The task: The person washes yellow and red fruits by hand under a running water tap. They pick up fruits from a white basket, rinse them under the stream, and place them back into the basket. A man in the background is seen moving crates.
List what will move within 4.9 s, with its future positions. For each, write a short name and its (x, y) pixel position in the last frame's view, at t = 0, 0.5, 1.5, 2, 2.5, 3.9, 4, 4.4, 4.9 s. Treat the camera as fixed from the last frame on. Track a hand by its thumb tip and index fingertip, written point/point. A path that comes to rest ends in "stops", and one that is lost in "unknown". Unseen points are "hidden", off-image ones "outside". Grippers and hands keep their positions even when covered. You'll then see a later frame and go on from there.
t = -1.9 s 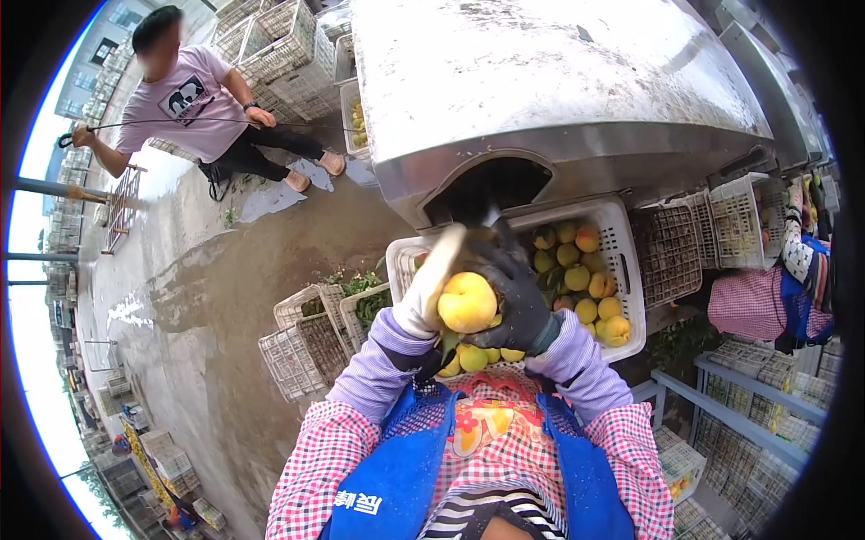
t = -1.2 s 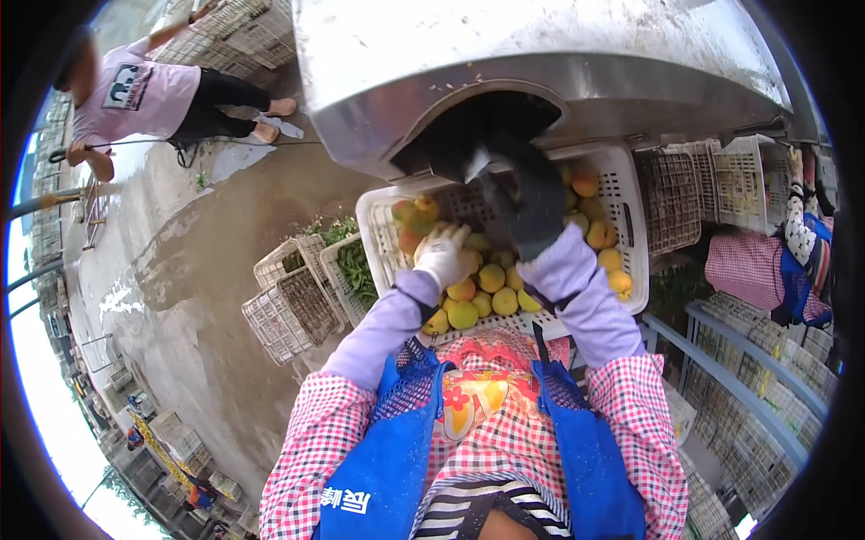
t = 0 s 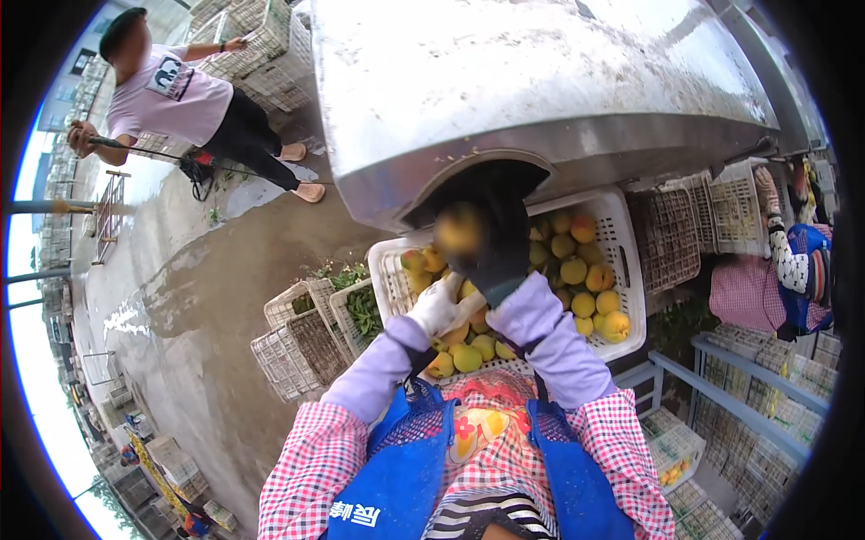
golden yellow peach: hidden (428, 351) (476, 293) (476, 278) hidden hidden hidden hidden hidden
left hand: (473, 296)/(467, 278) (414, 283)/(452, 276) (431, 265)/(468, 254) (433, 276)/(459, 257) (455, 278)/(448, 258) (458, 289)/(455, 259) (458, 292)/(451, 254) (452, 299)/(437, 247) (447, 282)/(434, 247)
right hand: (447, 246)/(468, 199) (438, 321)/(452, 248) (466, 332)/(475, 265) (443, 304)/(500, 236) (468, 203)/(475, 157) (485, 323)/(511, 271) (483, 322)/(513, 274) (474, 343)/(513, 271) (472, 322)/(508, 261)

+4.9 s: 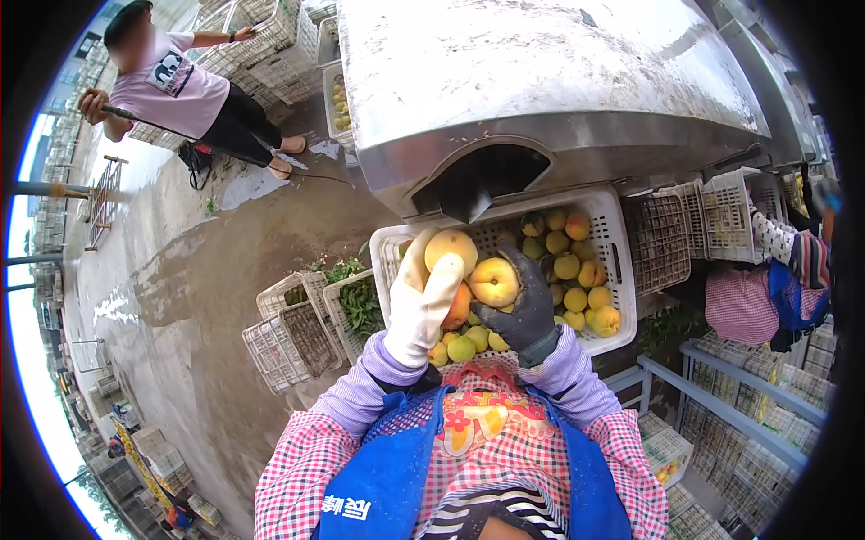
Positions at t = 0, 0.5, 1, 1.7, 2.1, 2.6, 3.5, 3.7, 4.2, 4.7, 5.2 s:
yellow peach: (493, 282) (462, 205) hidden hidden hidden hidden hidden hidden hidden hidden hidden
yellow blushed peach: (450, 252) (415, 260) (419, 257) (473, 277) (472, 221) hidden hidden hidden hidden hidden hidden
red-orange peach: (454, 305) (428, 306) (431, 305) (450, 328) (441, 300) (449, 269) (456, 195) (458, 180) (464, 214) (471, 245) (462, 197)
left hand: (450, 261)/(437, 230) (414, 266)/(409, 244) (408, 267)/(409, 244) (455, 278)/(466, 255) (429, 259)/(447, 242) (423, 247)/(439, 234) (439, 267)/(428, 254) (464, 272)/(444, 248) (434, 242)/(451, 235) (474, 246)/(460, 214) (424, 261)/(431, 239)
right hand: (471, 305)/(507, 246) (448, 222)/(468, 186) (438, 199)/(459, 158) (464, 322)/(481, 245) (454, 237)/(485, 199) (447, 286)/(470, 224) (436, 187)/(460, 154) (453, 203)/(487, 153) (457, 241)/(478, 184) (457, 279)/(491, 217) (454, 210)/(487, 166)

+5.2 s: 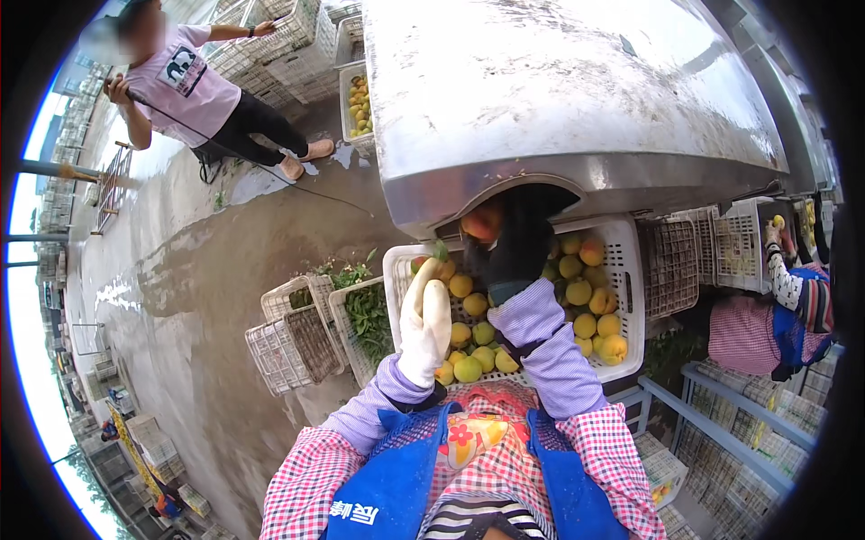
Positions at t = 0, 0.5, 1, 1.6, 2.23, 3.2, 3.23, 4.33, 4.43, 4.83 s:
green peach: hidden hidden hidden (516, 292) (477, 235) hidden hidden hidden hidden hidden
red and yellow peach: hidden hidden hidden (482, 272) (431, 290) (478, 209) (476, 205) hidden hidden hidden
left hand: (440, 288)/(449, 266) (443, 279)/(439, 263) (467, 295)/(466, 285) (484, 285)/(476, 273) (449, 311)/(429, 268) (453, 303)/(436, 262) (451, 302)/(432, 262) (420, 280)/(431, 273) (429, 283)/(427, 272) (462, 272)/(430, 257)
right hand: (473, 235)/(510, 192) (494, 214)/(496, 190) (505, 305)/(506, 295) (504, 314)/(510, 287) (459, 246)/(501, 204) (456, 234)/(492, 193) (454, 229)/(489, 189) (475, 227)/(494, 188) (473, 227)/(487, 187) (498, 313)/(500, 291)

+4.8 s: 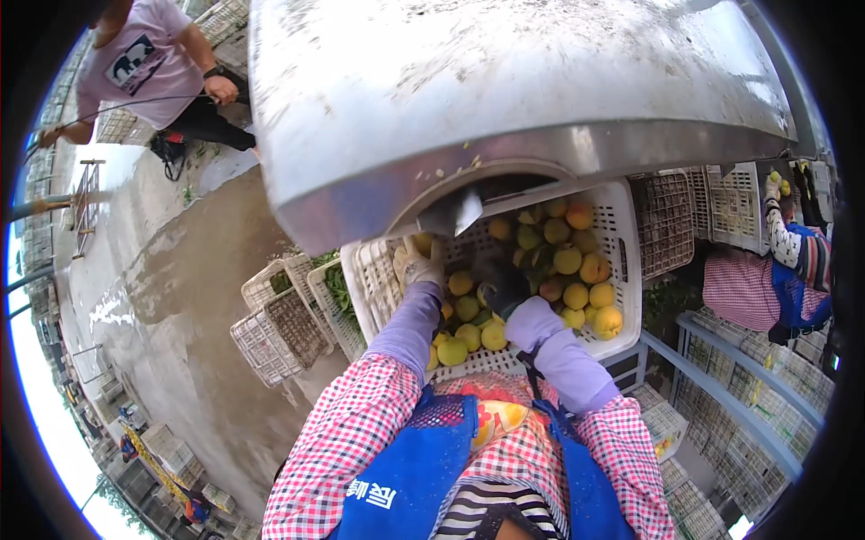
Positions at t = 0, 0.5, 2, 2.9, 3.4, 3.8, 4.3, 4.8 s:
yellow-green peach: hidden hidden (416, 348) (419, 287) (434, 184) hidden hidden hidden
left hand: (436, 245)/(400, 231) (444, 260)/(429, 249) (402, 310)/(384, 249) (382, 272)/(416, 249) (350, 279)/(375, 250) (367, 319)/(356, 297) (452, 348)/(462, 340) (533, 338)/(559, 326)
right hand: (479, 286)/(480, 262) (462, 280)/(470, 251) (418, 202)/(454, 157) (411, 328)/(448, 240) (405, 208)/(432, 164) (515, 271)/(525, 233) (496, 326)/(493, 297) (593, 334)/(601, 295)

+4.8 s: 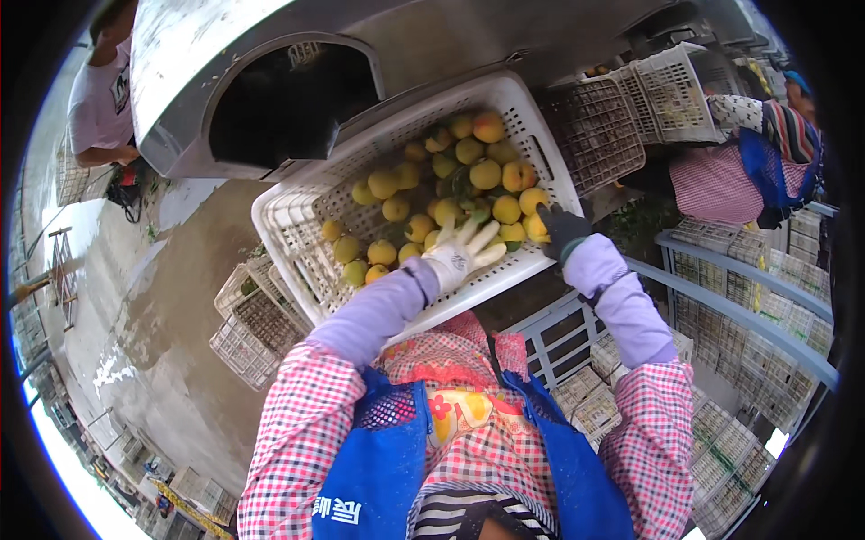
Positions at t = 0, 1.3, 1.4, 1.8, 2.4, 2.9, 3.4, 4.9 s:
yellow peach with leaf: hidden (309, 280) (310, 280) (294, 267) (357, 216) (311, 134) hidden hidden
red and yellow peach: hidden (340, 320) (342, 323) (337, 315) (362, 292) (324, 245) (329, 220) hidden
left hand: (475, 265)/(499, 246) (315, 289)/(296, 249) (315, 291)/(297, 251) (301, 283)/(292, 234) (341, 250)/(329, 205) (329, 226)/(283, 195) (346, 229)/(276, 203) (377, 209)/(352, 198)
right hand: (543, 249)/(541, 207) (322, 183)/(338, 121) (315, 172)/(329, 113) (319, 248)/(317, 165) (352, 271)/(377, 178) (304, 155)/(315, 105) (326, 260)/(336, 179) (397, 231)/(399, 178)

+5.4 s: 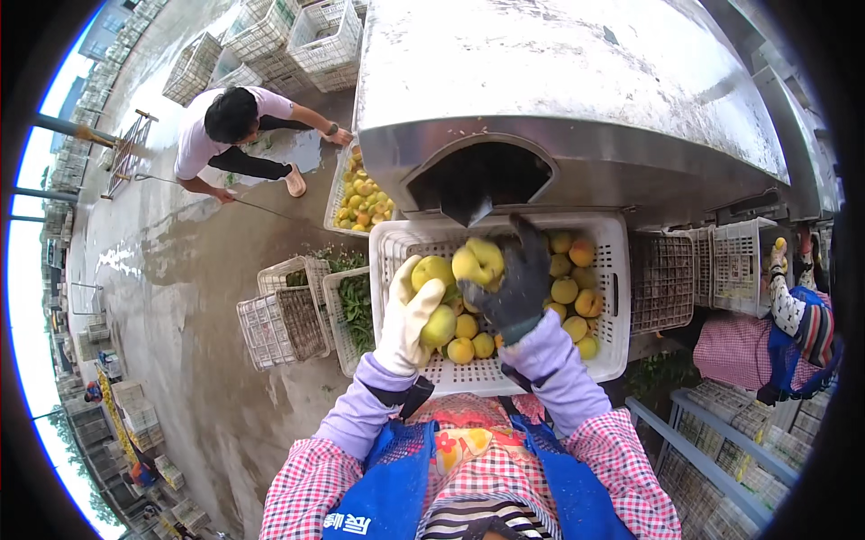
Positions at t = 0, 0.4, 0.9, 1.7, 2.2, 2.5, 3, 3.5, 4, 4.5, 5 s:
yellow-green peach: (432, 275) (425, 273) (455, 229) hidden hidden hidden hidden hidden hidden hidden hidden
greenish peach: (437, 325) (424, 324) (428, 300) (452, 278) (467, 151) hidden hidden hidden hidden hidden hidden
golden yellow peach: hidden hidden hidden hidden hidden hidden (488, 278) (457, 215) hidden hidden hidden
yellow peach with leaf: hidden hidden hidden hidden hidden hidden (458, 267) (402, 258) (435, 267) (458, 193) hidden
yellow peach: hidden hidden hidden hidden hidden hidden (462, 297) (416, 312) (421, 335) (420, 318) (430, 300)
left hand: (438, 286)/(422, 258) (414, 284)/(420, 254) (409, 253)/(416, 228) (445, 268)/(445, 227) (451, 290)/(434, 270) (484, 316)/(476, 283) (462, 272)/(460, 264) (405, 266)/(409, 241) (408, 254)/(455, 257) (407, 249)/(452, 262) (420, 262)/(444, 242)
right hand: (461, 281)/(497, 241) (444, 178)/(480, 146) (441, 246)/(469, 203) (439, 303)/(469, 247) (465, 198)/(490, 168) (498, 270)/(496, 250) (478, 295)/(498, 253) (446, 227)/(487, 191) (441, 314)/(449, 239) (443, 205)/(466, 175) (420, 333)/(442, 257)

